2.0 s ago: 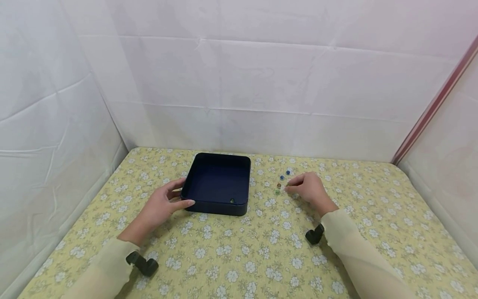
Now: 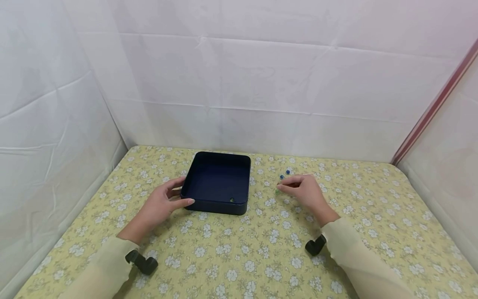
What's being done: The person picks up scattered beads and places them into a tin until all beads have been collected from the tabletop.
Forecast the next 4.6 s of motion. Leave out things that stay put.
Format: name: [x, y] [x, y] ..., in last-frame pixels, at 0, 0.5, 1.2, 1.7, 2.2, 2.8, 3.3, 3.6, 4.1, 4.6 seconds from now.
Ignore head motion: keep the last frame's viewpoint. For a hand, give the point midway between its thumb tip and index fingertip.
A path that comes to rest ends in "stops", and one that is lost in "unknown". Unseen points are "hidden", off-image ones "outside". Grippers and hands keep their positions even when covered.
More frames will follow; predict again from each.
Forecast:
yellow-green glass bead: [280, 184] [274, 183] [266, 182] [261, 180] [255, 178] [245, 174] [239, 172] [236, 170] [231, 168] [226, 168]
right hand: [271, 184] [266, 184] [259, 183] [254, 181] [248, 179] [240, 175] [234, 172] [231, 172] [227, 170] [222, 169]

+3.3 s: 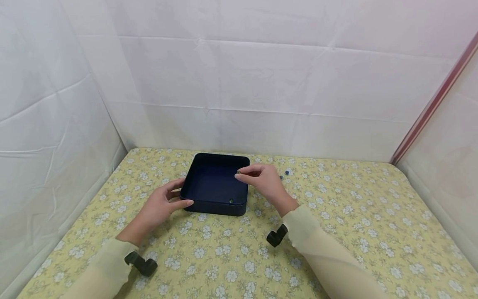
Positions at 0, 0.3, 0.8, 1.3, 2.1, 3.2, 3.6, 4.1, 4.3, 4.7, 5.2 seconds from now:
yellow-green glass bead: [238, 173] [235, 171] [230, 169] [224, 169] [217, 168] [210, 170] [209, 173] [210, 176] [211, 177] [212, 179] [213, 181]
right hand: [233, 173] [230, 172] [226, 171] [221, 170] [213, 168] [206, 173] [206, 175] [207, 179] stops

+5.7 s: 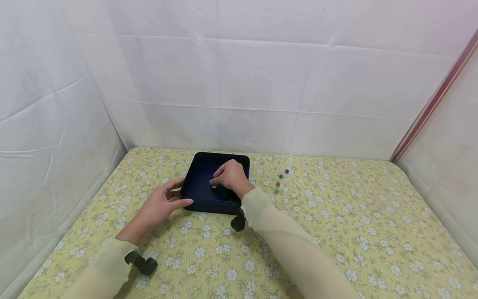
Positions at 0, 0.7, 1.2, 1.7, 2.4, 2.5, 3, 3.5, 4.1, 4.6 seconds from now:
yellow-green glass bead: [214, 186] [230, 200] stops
right hand: [208, 180] [213, 171] [231, 167] [255, 162] [273, 162] [274, 162] [277, 167] [278, 169] stops

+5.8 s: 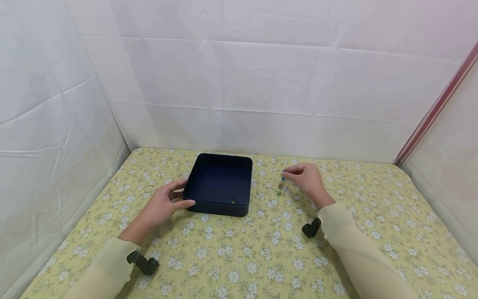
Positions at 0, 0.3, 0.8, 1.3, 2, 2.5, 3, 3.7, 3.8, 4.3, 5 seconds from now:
dark blue glass bead: [284, 171] [278, 171] [269, 173] [259, 174] [245, 174] [238, 171] [231, 170] [221, 170] [219, 170] [215, 172] [212, 177]
right hand: [276, 172] [271, 173] [261, 174] [252, 175] [240, 175] [233, 172] [226, 172] [216, 171] [215, 172] [210, 174] [208, 178]

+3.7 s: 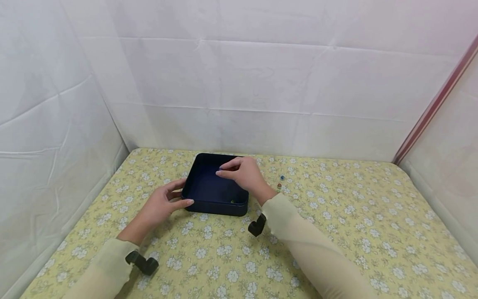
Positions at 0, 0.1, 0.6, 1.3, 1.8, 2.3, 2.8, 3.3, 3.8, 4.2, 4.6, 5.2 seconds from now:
dark blue glass bead: [220, 169] [218, 169] [213, 172] [211, 176] [212, 178] [214, 180] [215, 181] [215, 187] [231, 201] stops
right hand: [215, 171] [214, 171] [209, 174] [207, 178] [208, 180] [209, 181] [210, 182] [210, 180] [216, 174] [231, 169] [248, 167] [268, 169]

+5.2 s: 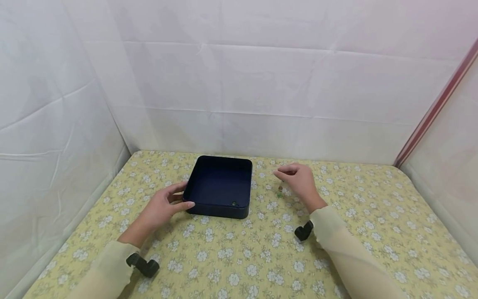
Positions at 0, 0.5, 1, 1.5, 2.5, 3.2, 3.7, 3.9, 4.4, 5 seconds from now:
light blue glass bead: [283, 180] [283, 180] [283, 180] [283, 180] [283, 180] [284, 180] [284, 180] [284, 179] [281, 177] [272, 174]
right hand: [269, 171] [274, 173] [275, 176] [275, 180] [276, 180] [276, 180] [275, 181] [275, 180] [273, 178] [264, 175]

